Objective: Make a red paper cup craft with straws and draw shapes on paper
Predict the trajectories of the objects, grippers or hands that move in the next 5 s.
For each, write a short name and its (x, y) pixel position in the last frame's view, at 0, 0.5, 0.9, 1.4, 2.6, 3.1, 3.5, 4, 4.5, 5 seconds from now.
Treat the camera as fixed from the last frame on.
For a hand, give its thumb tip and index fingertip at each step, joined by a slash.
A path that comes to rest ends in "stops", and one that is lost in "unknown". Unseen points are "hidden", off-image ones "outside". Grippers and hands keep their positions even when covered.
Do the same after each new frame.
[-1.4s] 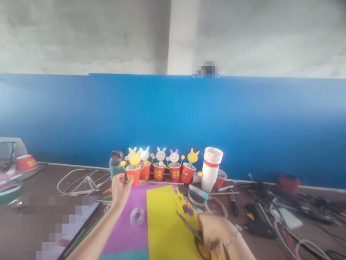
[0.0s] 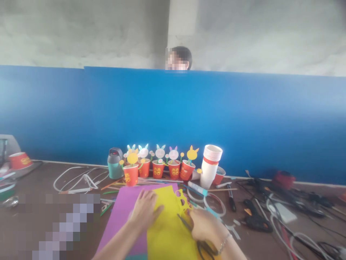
black-handled scissors: (198, 240) (198, 240) (198, 240) (198, 240) (198, 240) (198, 240) (197, 236) (199, 221) (208, 232) (185, 218)
red paper cup: hidden hidden hidden hidden (212, 145) (178, 186) (164, 196) (161, 196) stops
left hand: (159, 203)/(158, 197) (134, 176)/(127, 174) (135, 178)/(128, 176) (131, 177)/(120, 172) (175, 230)/(186, 222) (178, 204)/(171, 186) (170, 204)/(162, 188) (165, 198)/(163, 188) (163, 195)/(159, 187) (167, 196)/(160, 185)

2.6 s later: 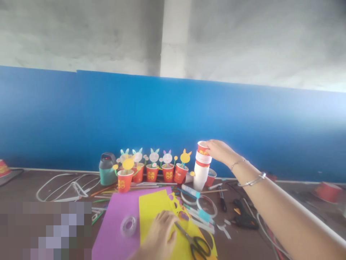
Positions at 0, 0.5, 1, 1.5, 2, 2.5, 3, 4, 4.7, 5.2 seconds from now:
black-handled scissors: (192, 242) (192, 242) (191, 240) (193, 223) (202, 234) (179, 221) stops
red paper cup: (204, 149) (173, 189) (159, 200) (156, 200) (154, 202) (154, 201) (154, 201) (154, 201) (156, 199) (157, 198)
left hand: (170, 235)/(181, 225) (172, 207)/(166, 190) (165, 208)/(156, 192) (160, 202)/(158, 193) (158, 200)/(154, 191) (162, 200)/(155, 189) (160, 201)/(153, 189) (159, 199)/(153, 190) (159, 202)/(150, 186) (159, 202)/(158, 202)
right hand: (208, 148)/(204, 148) (182, 184)/(179, 189) (199, 254)/(185, 230) (208, 239)/(191, 226) (206, 252)/(204, 240) (181, 227)/(174, 229) (182, 223)/(177, 228) (180, 215)/(177, 226) (175, 222)/(177, 230) (174, 221)/(178, 229)

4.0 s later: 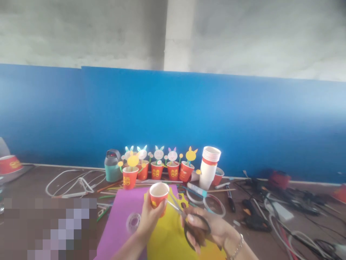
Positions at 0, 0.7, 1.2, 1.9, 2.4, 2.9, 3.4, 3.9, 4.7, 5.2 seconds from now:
left hand: (165, 197)/(158, 188) (165, 199)/(155, 183) (164, 200)/(164, 200) (162, 201)/(162, 199) (161, 202)/(163, 200) (165, 199)/(151, 182) (165, 201)/(150, 181) (165, 200)/(150, 182) (166, 200)/(155, 183) (165, 200)/(159, 191)
right hand: (187, 214)/(184, 225) (182, 221)/(184, 229) (181, 220)/(184, 228) (180, 223)/(186, 229) (180, 223)/(186, 229) (180, 220)/(185, 228) (180, 222)/(185, 227) (180, 222)/(185, 229) (182, 221)/(185, 227) (184, 220)/(187, 225)

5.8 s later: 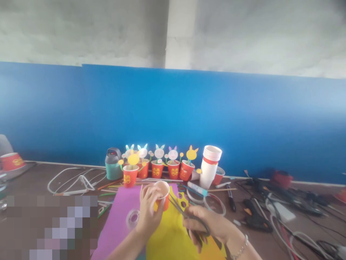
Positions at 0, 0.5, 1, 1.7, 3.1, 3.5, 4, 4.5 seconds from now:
black-handled scissors: (189, 216) (187, 218) (186, 218) (180, 215) (175, 218) (187, 202) (187, 203) (187, 206)
red paper cup: (161, 196) (161, 195) (162, 195) (160, 194) (159, 192) (161, 192) (171, 205) (163, 198)
left hand: (160, 198)/(163, 200) (161, 199)/(163, 203) (160, 198)/(162, 202) (157, 195)/(158, 201) (157, 193)/(158, 197) (159, 194)/(161, 196) (174, 212)/(175, 203) (168, 200)/(164, 188)
right hand: (181, 220)/(184, 225) (181, 222)/(185, 227) (180, 222)/(185, 228) (173, 216)/(179, 221) (172, 216)/(174, 226) (180, 201)/(184, 205) (180, 200)/(183, 209) (179, 205)/(184, 207)

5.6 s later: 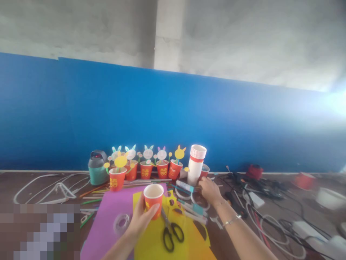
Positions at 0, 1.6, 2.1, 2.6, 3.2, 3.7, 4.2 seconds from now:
red paper cup: (154, 201) (148, 199) (148, 200) (149, 192) (152, 199) (151, 196) (149, 195)
thin wooden stick: (211, 186) (184, 212) (183, 208) (185, 197) (183, 190) (183, 195) (181, 203)
left hand: (159, 202)/(156, 192) (151, 195)/(149, 190) (151, 199)/(149, 192) (149, 195)/(148, 200) (148, 194)/(151, 192) (148, 196)/(149, 200) (146, 195)/(145, 199)
right hand: (203, 186)/(199, 190) (174, 211)/(168, 207) (173, 205)/(169, 205) (176, 197)/(173, 202) (179, 188)/(179, 195) (176, 195)/(175, 201) (173, 201)/(170, 205)

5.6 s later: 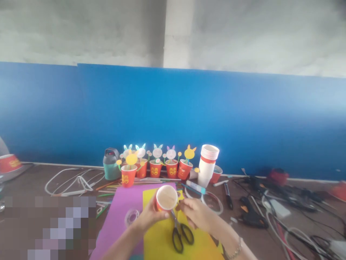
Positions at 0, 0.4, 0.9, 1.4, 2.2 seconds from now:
red paper cup: (166, 200) (167, 209) (166, 201) (164, 201) (162, 199)
thin wooden stick: (182, 204) (181, 211) (188, 209) (187, 209) (181, 210)
left hand: (170, 214)/(172, 195) (169, 220)/(172, 192) (169, 215)/(167, 190) (168, 217)/(167, 188) (169, 209)/(165, 185)
right hand: (180, 206)/(180, 215) (183, 213)/(184, 225) (192, 210)/(195, 222) (191, 211)/(195, 225) (183, 215)/(181, 224)

